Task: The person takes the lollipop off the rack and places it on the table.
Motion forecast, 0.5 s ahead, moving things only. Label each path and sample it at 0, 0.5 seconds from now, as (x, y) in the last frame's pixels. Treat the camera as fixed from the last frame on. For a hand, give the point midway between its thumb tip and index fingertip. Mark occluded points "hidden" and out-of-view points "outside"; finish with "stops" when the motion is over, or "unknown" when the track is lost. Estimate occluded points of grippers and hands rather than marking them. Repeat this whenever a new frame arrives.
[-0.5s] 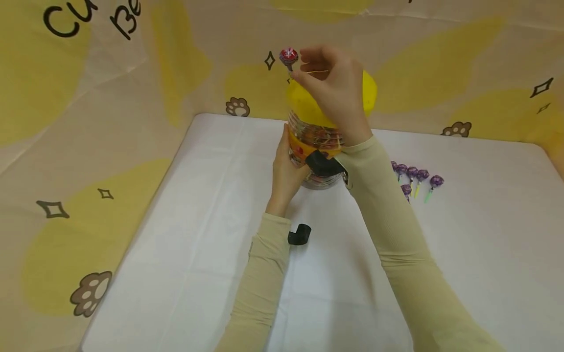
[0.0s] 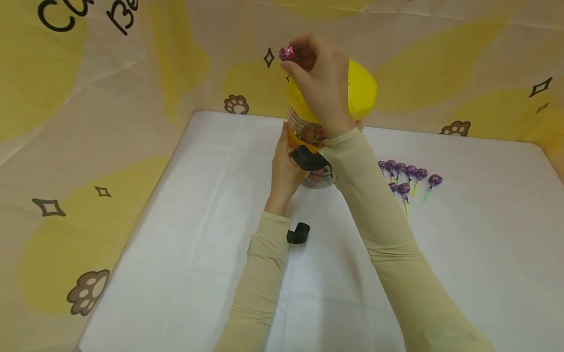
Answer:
purple wrapped lollipop: (287, 54) (304, 40)
right hand: (281, 51) (298, 41)

